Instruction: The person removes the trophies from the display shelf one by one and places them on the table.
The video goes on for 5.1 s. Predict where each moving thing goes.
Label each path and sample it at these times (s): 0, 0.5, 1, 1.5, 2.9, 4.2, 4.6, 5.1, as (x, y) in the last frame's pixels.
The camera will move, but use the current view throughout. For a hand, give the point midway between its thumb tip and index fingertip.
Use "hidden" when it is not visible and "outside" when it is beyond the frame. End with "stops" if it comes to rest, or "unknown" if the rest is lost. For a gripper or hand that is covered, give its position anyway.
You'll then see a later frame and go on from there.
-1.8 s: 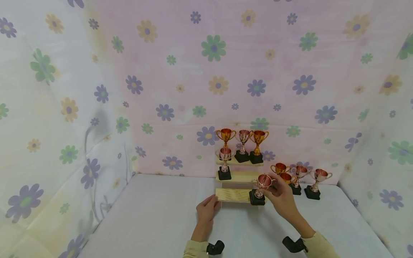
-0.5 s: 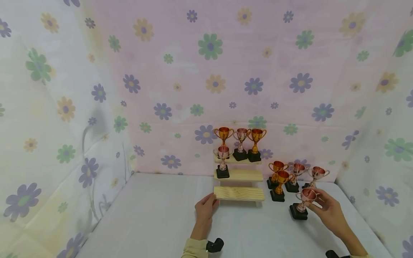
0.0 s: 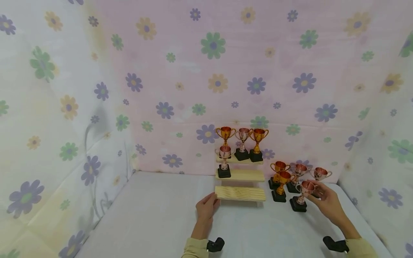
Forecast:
right hand: (302, 187) (299, 183) (299, 183) (298, 187) (260, 182) (223, 152) (219, 151) (219, 154)

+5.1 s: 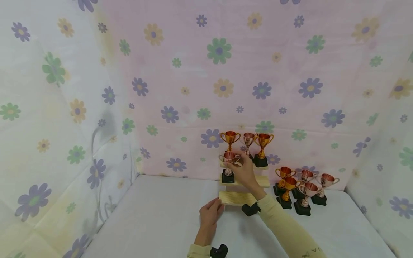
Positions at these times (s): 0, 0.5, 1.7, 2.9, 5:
rose-gold trophy cup: (228, 167) (230, 171) (277, 216) (331, 210) (328, 203)
right hand: (224, 158) (226, 162) (273, 205) (328, 199) unknown

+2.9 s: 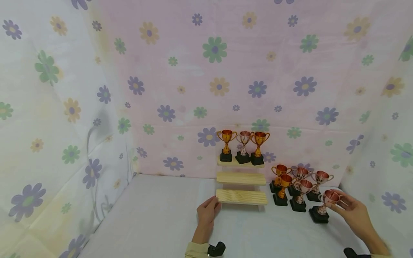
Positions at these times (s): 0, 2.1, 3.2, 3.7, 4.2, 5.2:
gold trophy cup: (226, 145) (226, 145) (226, 145) (227, 145) (228, 145) (210, 156)
left hand: (212, 197) (209, 196) (211, 141) (220, 135) (224, 135) (203, 150)

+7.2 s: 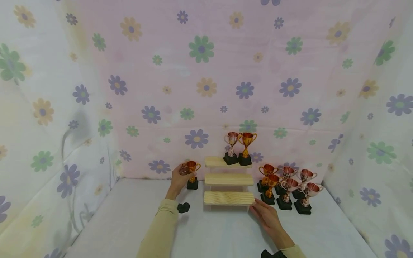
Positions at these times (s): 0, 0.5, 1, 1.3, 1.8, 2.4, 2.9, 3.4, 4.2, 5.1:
rose-gold trophy cup: (232, 148) (232, 148) (232, 148) (232, 148) (232, 148) (232, 148) (231, 148) (225, 155) (186, 187) (173, 177)
left hand: (188, 168) (182, 180) (192, 182) (199, 170) (216, 149) (230, 138) (229, 137) (220, 146) (180, 178) (168, 168)

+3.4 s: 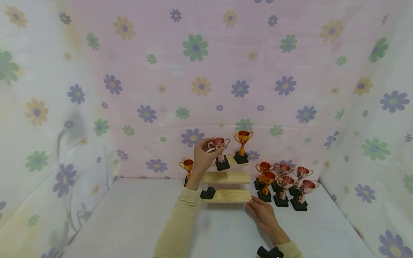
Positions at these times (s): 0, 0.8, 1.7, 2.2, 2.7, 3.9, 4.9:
rose-gold trophy cup: (221, 153) (182, 186) (170, 175) stops
left hand: (216, 144) (176, 177) (165, 167) (167, 166) (165, 170) (202, 163) (235, 141)

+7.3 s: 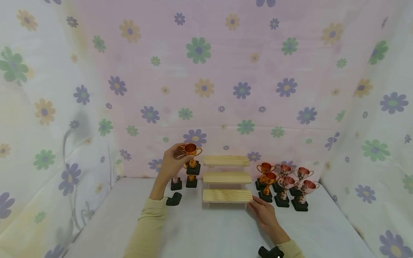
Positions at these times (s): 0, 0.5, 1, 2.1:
gold trophy cup: (192, 158) (171, 161) (157, 171) (157, 176)
left hand: (187, 150) (165, 153) (153, 162) (151, 167)

